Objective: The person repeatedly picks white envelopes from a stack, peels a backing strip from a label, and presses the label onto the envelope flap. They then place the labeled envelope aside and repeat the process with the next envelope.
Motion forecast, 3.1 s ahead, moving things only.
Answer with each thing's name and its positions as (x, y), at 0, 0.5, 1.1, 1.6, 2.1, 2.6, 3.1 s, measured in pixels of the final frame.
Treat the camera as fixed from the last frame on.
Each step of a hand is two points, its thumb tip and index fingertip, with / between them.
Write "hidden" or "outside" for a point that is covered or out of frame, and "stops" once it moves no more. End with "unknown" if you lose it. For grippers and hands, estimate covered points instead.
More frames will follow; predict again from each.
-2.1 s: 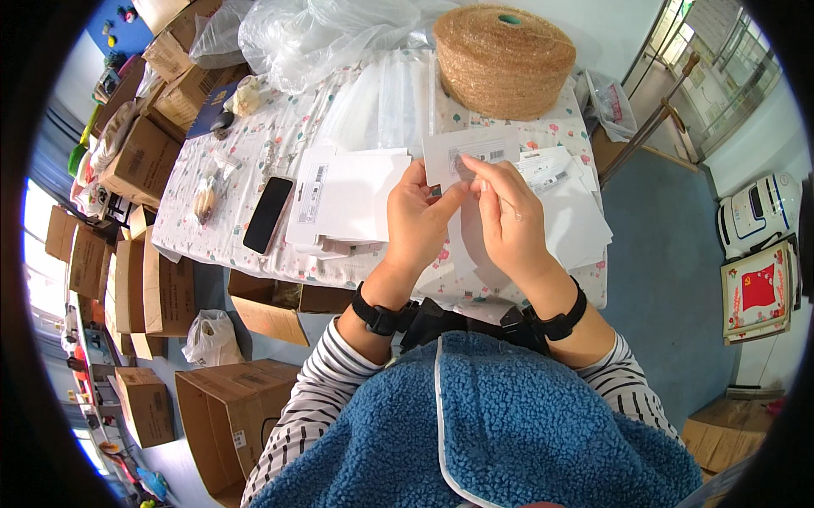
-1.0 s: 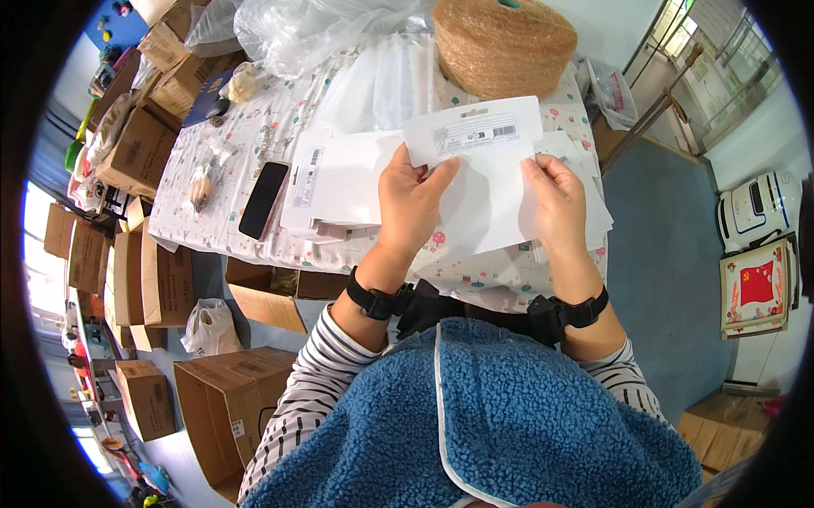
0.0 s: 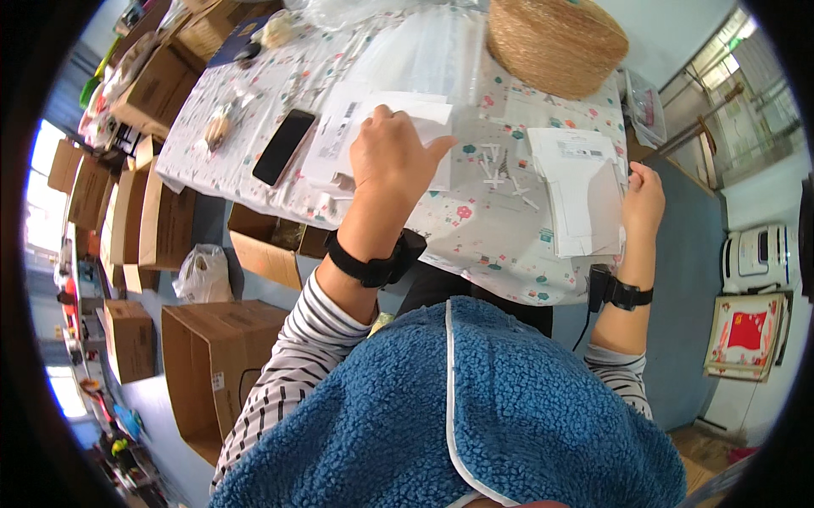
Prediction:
white hang-tab card with barcode label: (379, 140) (376, 143) (429, 74) (581, 132) (530, 134) (575, 148) (590, 185)
left hand: (448, 142)/(401, 132) (441, 147)/(396, 133) (461, 130)/(466, 98) (530, 145)/(512, 108) (515, 141)/(509, 116) (506, 169)/(500, 140) (396, 187)/(378, 152)
right hand: (635, 173)/(634, 164) (636, 164)/(627, 148) (589, 152)/(560, 149) (592, 147)/(576, 140) (627, 130)/(605, 116) (608, 175)/(602, 172) (622, 188)/(628, 184)

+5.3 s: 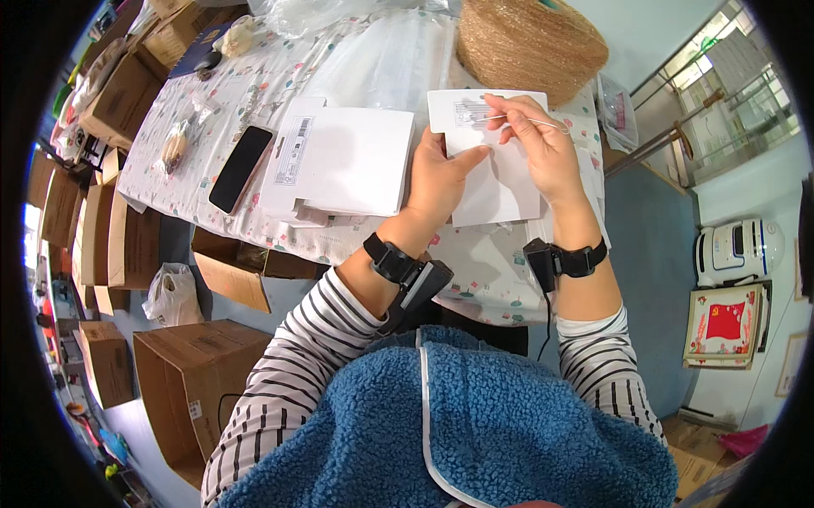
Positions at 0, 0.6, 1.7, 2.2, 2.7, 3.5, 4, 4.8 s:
thin white pick tool: (524, 121) (523, 135) (522, 137) (509, 139) (518, 137) (518, 140) (517, 138) (540, 123)
right hand: (512, 110)/(488, 99) (498, 126)/(488, 107) (499, 124)/(485, 110) (494, 127)/(476, 119) (497, 132)/(483, 123) (495, 132)/(479, 123) (494, 133)/(479, 124) (534, 118)/(526, 111)

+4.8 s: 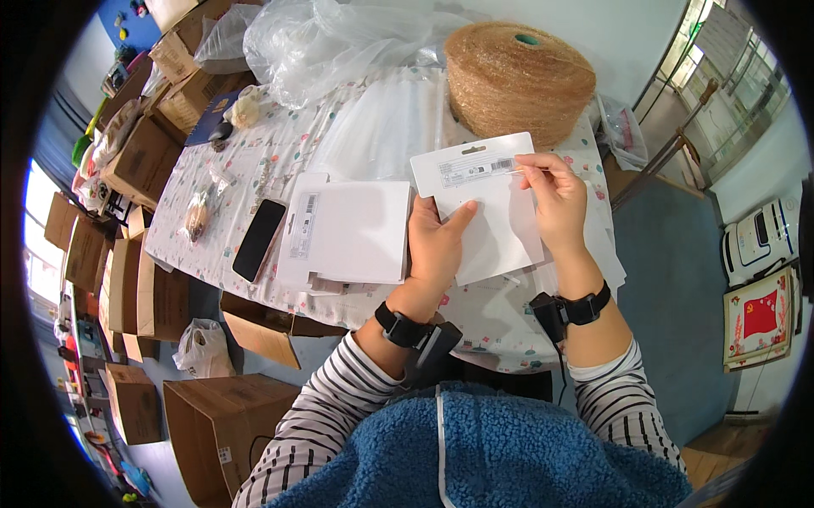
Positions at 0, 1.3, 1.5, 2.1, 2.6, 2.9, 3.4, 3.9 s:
right hand: (527, 166)/(519, 161) (527, 165)/(516, 158) (527, 165)/(516, 158) (523, 171)/(511, 165) (529, 166)/(516, 160) (527, 167)/(513, 162) (524, 170)/(509, 164) (520, 173)/(505, 170)

